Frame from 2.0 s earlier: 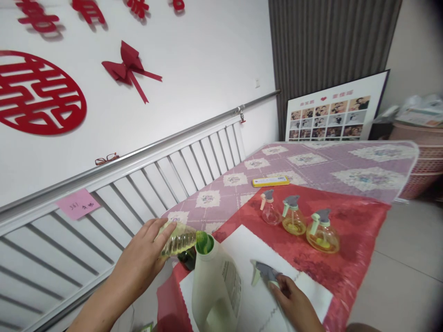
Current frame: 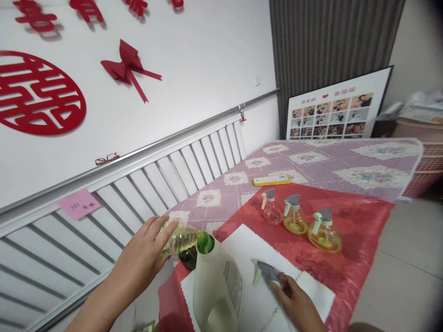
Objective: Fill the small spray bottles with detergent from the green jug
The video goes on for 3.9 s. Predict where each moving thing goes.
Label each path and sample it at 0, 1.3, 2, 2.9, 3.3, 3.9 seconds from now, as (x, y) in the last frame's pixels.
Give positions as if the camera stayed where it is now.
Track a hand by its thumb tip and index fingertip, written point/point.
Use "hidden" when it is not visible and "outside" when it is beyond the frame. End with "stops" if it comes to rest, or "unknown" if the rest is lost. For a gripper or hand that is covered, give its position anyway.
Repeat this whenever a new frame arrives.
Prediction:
left hand: (157, 247)/(175, 224) (156, 244)/(174, 222) (153, 244)/(175, 223) (151, 242)/(178, 221) (150, 239)/(180, 222) (156, 237)/(184, 221)

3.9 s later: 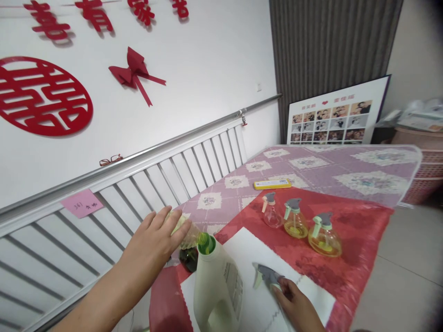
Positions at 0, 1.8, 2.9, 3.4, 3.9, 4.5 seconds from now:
ribbed yellow-green bottle: (186, 232) outside outside outside outside outside
grey trigger spray head: (268, 276) (269, 263) (255, 267) (262, 292) (270, 299) (269, 304)
left hand: (160, 237)/(187, 221) outside/(245, 310) outside/(246, 312) outside/(246, 312) outside/(247, 314) outside/(249, 316)
right hand: (274, 285)/(279, 289) (276, 275)/(280, 278) (255, 287)/(259, 277) (258, 310)/(258, 291) (263, 318)/(257, 295) (265, 326)/(258, 307)

